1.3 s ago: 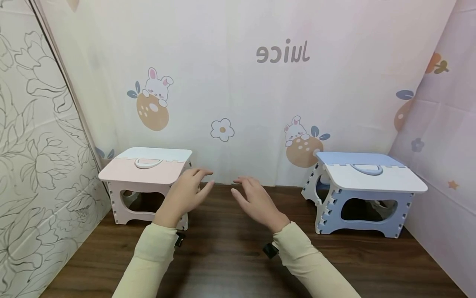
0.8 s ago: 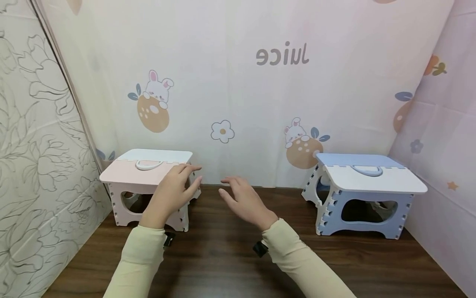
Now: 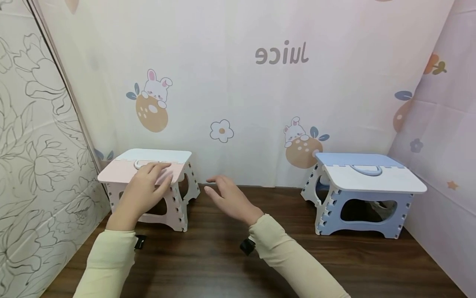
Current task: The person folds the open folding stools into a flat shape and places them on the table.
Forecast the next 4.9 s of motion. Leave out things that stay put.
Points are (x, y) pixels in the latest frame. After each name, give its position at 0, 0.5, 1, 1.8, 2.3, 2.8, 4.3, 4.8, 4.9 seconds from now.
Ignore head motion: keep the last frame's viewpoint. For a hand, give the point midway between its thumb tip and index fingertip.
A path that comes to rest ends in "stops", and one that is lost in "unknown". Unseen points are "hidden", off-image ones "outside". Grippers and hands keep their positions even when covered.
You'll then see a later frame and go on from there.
left hand: (176, 171) (158, 170) (142, 169) (117, 167) (112, 168) (109, 175) (115, 175) stops
right hand: (212, 185) (204, 185) (196, 184) (190, 182) (188, 182) (188, 180) (180, 177) stops

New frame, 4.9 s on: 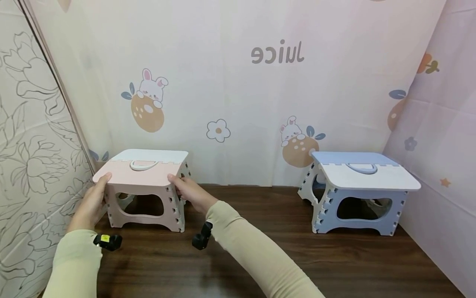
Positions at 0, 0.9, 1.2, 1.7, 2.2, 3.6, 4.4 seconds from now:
pink and white folding stool: (142, 185) (144, 186) (146, 186) (149, 186) (151, 186) (159, 186) (166, 186)
right hand: (177, 178) (178, 177) (181, 178) (182, 178) (185, 177) (195, 177) (201, 178)

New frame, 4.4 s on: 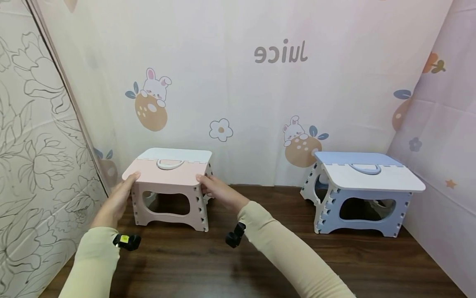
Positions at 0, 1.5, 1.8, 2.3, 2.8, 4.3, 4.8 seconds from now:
pink and white folding stool: (169, 185) (179, 185) (180, 185) (183, 185) (186, 185) (197, 186) (201, 186)
right hand: (204, 177) (215, 178) (216, 178) (219, 178) (223, 179) (234, 180) (238, 180)

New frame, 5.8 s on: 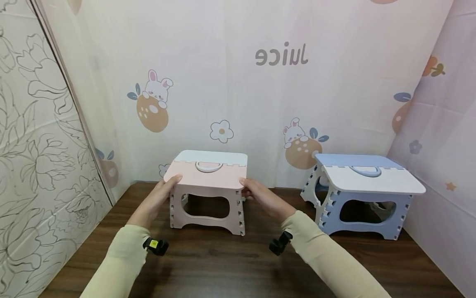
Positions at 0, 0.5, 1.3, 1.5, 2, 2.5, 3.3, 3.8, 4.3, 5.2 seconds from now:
pink and white folding stool: (207, 188) (210, 188) (214, 188) (215, 189) (219, 189) (222, 189) (227, 189) (231, 190) (235, 190) (239, 190)
left hand: (184, 176) (189, 176) (192, 176) (194, 176) (197, 176) (199, 175) (205, 175) (209, 175) (212, 176) (216, 176)
right hand: (246, 182) (249, 181) (254, 181) (255, 181) (259, 180) (262, 180) (268, 180) (273, 181) (278, 179) (283, 179)

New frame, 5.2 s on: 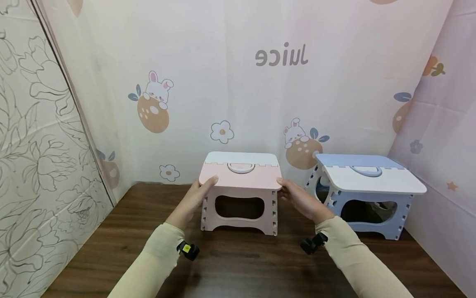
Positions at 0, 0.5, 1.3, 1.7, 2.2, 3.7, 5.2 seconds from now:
left hand: (217, 177) (215, 177) (214, 182) (214, 195) (216, 203) (219, 211) (220, 211)
right hand: (284, 179) (285, 179) (286, 191) (284, 199) (281, 206) (277, 211) (277, 212)

